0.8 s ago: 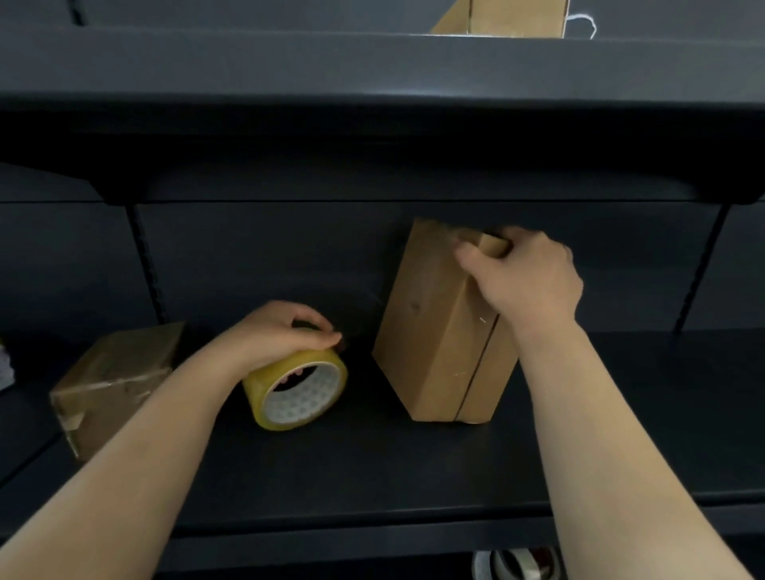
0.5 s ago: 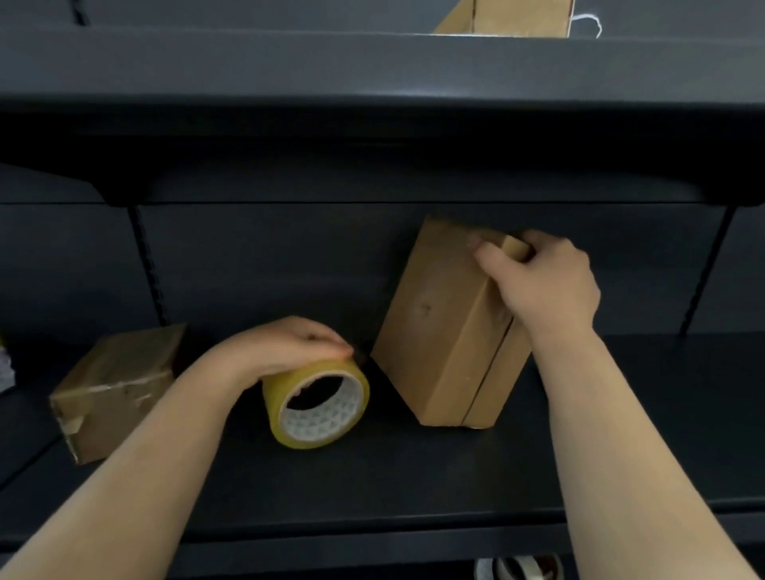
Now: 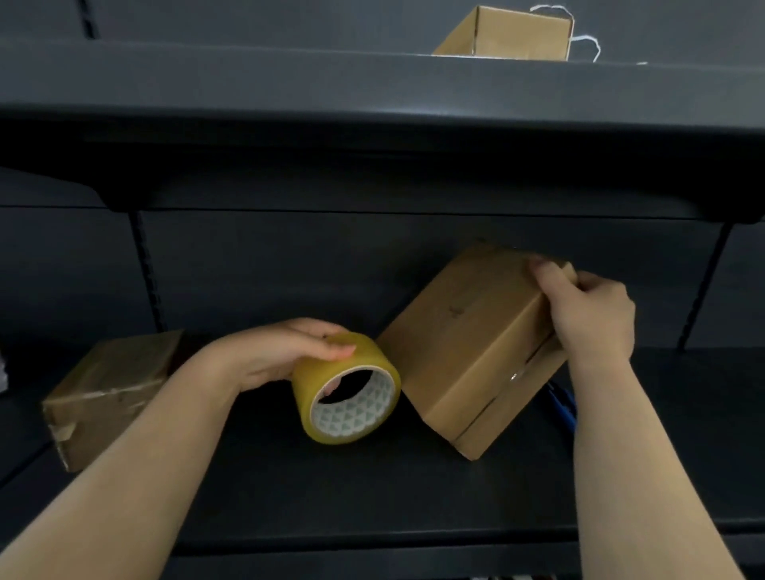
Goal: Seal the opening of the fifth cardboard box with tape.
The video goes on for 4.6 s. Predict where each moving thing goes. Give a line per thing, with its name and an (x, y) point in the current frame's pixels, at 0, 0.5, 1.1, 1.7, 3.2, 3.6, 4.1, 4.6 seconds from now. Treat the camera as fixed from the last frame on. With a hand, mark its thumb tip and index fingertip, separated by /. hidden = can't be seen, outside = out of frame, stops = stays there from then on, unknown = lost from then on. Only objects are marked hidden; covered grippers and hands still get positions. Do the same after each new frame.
brown cardboard box: (476, 350) (428, 392) (402, 391) (399, 368) (396, 350) stops
yellow tape roll: (345, 390) (307, 401) (255, 432) (320, 439) (401, 462) (397, 462) (395, 461) (389, 454)
blue utility knife: (564, 407) (564, 407) (564, 407) (564, 407) (521, 349) (498, 395) (555, 438) (549, 421)
left hand: (356, 353)/(369, 353) (355, 366)/(331, 378) (298, 368)/(303, 390) (355, 375)/(366, 375) (416, 394)/(400, 337) (410, 390)/(398, 335) (411, 388)/(399, 335) (389, 386)/(376, 339)
right hand: (536, 255)/(553, 271) (455, 332)/(476, 312) (355, 422)/(400, 352) (395, 373)/(414, 320) (503, 364)/(507, 346) (478, 398)/(479, 393) (488, 361)/(502, 347) (374, 382)/(388, 338)

